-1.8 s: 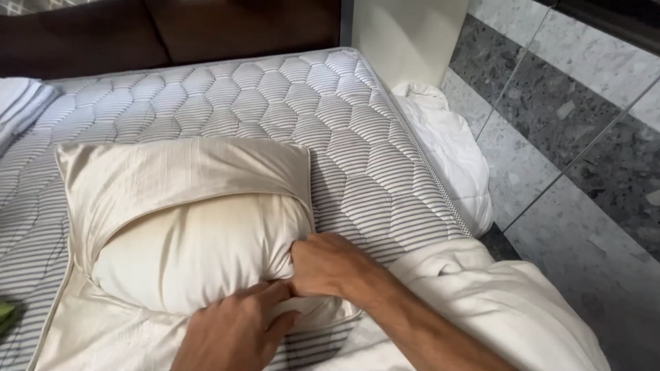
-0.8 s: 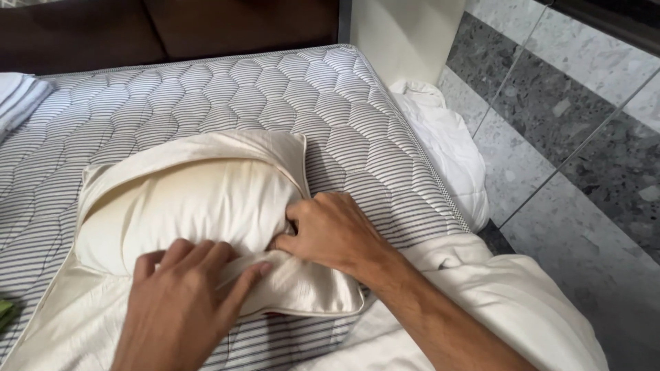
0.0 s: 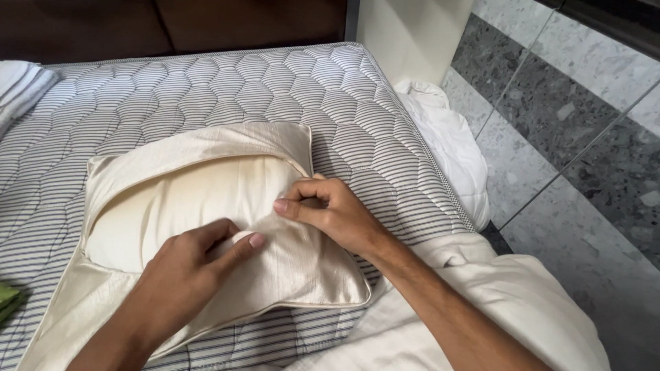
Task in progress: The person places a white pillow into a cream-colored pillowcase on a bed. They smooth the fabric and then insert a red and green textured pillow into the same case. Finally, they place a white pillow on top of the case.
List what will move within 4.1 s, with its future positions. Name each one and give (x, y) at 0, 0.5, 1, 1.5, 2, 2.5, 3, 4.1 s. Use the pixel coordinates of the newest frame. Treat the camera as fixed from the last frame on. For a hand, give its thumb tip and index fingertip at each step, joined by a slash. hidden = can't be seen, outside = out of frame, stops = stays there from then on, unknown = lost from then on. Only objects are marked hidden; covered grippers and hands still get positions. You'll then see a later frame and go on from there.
off-white cushion insert: (191, 204) (207, 189) stops
left hand: (260, 240)/(247, 253) (273, 252)/(241, 241) (251, 222)/(225, 225) (259, 200)/(251, 172) (262, 166)/(260, 167) (249, 188)/(250, 184) (265, 209)/(242, 175) (222, 213)/(191, 188)
right hand: (278, 209)/(285, 221) (280, 216)/(285, 220) (268, 222)/(275, 213) (268, 230)/(282, 227) (273, 222)/(274, 223) (291, 198)/(287, 186) (303, 186)/(300, 176) (301, 188)/(298, 178)

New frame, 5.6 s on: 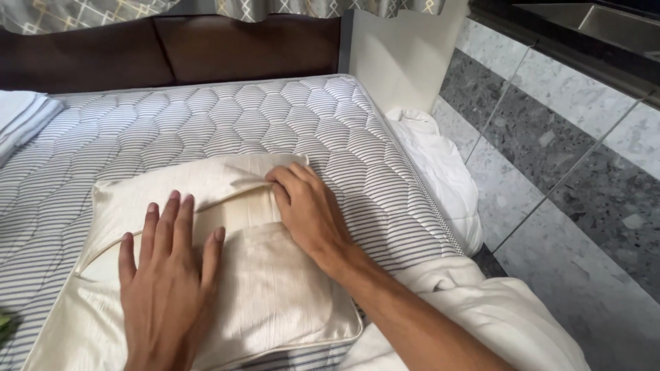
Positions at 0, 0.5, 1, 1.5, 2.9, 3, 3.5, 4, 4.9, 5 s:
left hand: (217, 235)/(183, 199) (224, 220)/(196, 198) (216, 236)/(172, 205) (203, 234)/(197, 221) (200, 248)/(190, 245) (210, 257)/(194, 249) (176, 230)/(174, 229) (193, 256)/(185, 261) (164, 246)/(143, 220) (165, 252)/(149, 226)
right hand: (273, 187)/(271, 182) (248, 194)/(235, 182) (246, 211)/(231, 208) (244, 222)/(237, 209) (210, 214)/(206, 209) (204, 218)/(201, 214) (205, 218)/(201, 225) (190, 226)/(199, 228) (184, 228)/(193, 222) (182, 235)/(188, 215)

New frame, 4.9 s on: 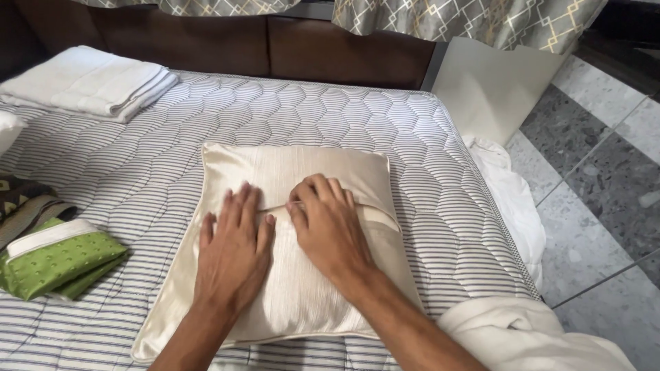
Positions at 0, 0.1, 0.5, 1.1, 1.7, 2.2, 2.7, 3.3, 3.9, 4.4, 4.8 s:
left hand: (269, 219)/(253, 191) (267, 224)/(253, 198) (267, 229)/(252, 203) (266, 229)/(253, 206) (268, 232)/(254, 208) (267, 233)/(256, 210) (264, 230)/(250, 208) (261, 232)/(246, 212) (260, 233)/(247, 214) (260, 234)/(246, 217) (256, 235)/(243, 217)
right hand: (288, 207)/(292, 203) (286, 213)/(291, 195) (282, 216)/(286, 194) (283, 220)/(282, 208) (285, 222)/(284, 212) (284, 214)/(286, 216) (278, 210)/(281, 212) (283, 229)/(281, 214) (287, 194)/(294, 182) (287, 208)/(295, 181) (282, 178)/(301, 149)

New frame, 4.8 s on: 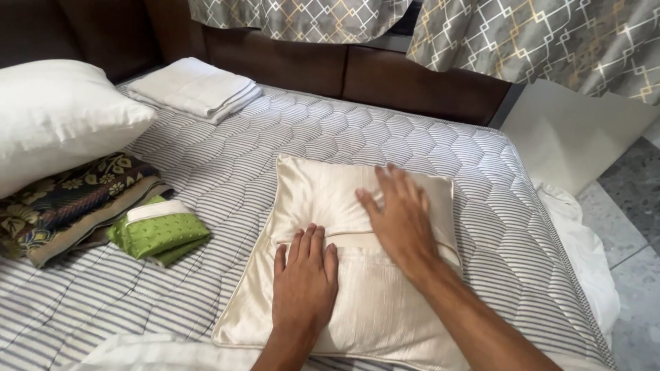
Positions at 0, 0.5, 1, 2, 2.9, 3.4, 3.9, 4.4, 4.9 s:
red and green cushion cover with cream back: (356, 253) (353, 248) (354, 249) (352, 251) (436, 202) (340, 242) (325, 247) stops
off-white cushion insert: (356, 241) (356, 241) (356, 241) (361, 227) hidden hidden hidden hidden hidden
left hand: (330, 249)/(317, 230) (331, 249)/(318, 232) (332, 253)/(317, 235) (283, 241)/(257, 232) (407, 305)/(414, 295) (207, 214)/(246, 241) (310, 218)/(278, 196) (290, 237)/(265, 211) (289, 237)/(261, 212)
right hand: (359, 200)/(378, 175) (358, 215)/(375, 187) (360, 214)/(375, 188) (434, 220)/(437, 240) (388, 87)/(396, 67) (263, 194)/(269, 171) (371, 214)/(390, 199) (387, 130)/(421, 92) (374, 172)/(390, 141)

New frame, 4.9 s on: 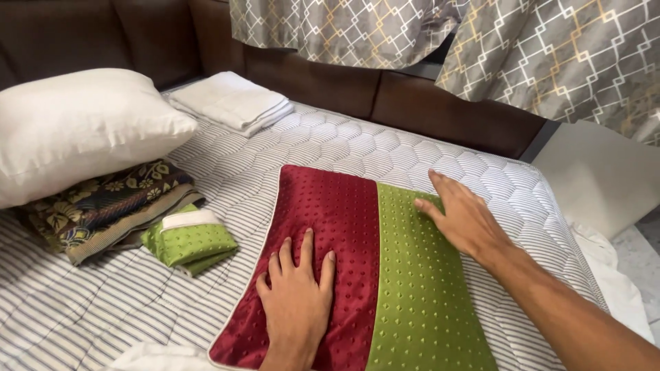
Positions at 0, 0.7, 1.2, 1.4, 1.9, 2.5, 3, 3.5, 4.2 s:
left hand: (330, 258)/(302, 228) (321, 252)/(274, 249) (322, 250)/(275, 250) (324, 250)/(267, 258) (321, 256)/(274, 262) (320, 256)/(275, 248) (319, 256)/(282, 253) (321, 261)/(271, 248) (323, 265)/(282, 238)
right hand: (418, 200)/(434, 170) (428, 231)/(457, 230) (430, 233)/(459, 235) (430, 235)/(460, 255) (436, 240)/(460, 235) (434, 243)/(453, 243) (434, 244)/(452, 243) (436, 248)/(456, 245) (448, 271)/(460, 266)

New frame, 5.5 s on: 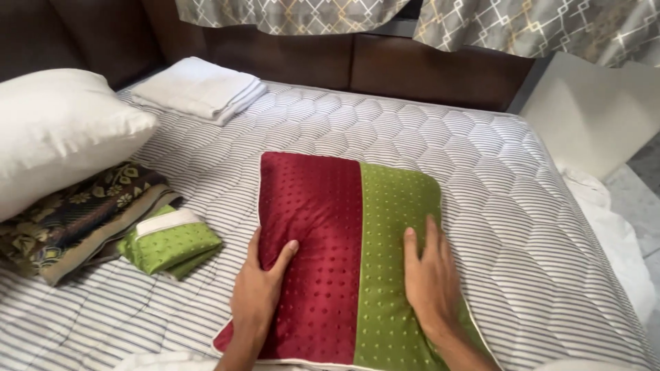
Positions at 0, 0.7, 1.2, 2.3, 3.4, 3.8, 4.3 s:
red and green cushion cover with cream back: (349, 258) (303, 202) outside outside outside stops
plump white pillow: (60, 134) (60, 134) (60, 134) (60, 134) (21, 148) (38, 134) (69, 107)
left hand: (295, 244)/(255, 230) (216, 170)/(193, 168) unknown
right hand: (412, 233)/(435, 219) (402, 171)/(396, 195) (14, 171)/(115, 133) outside (68, 108)/(104, 71) (95, 71)/(129, 99) (110, 70)/(104, 51)

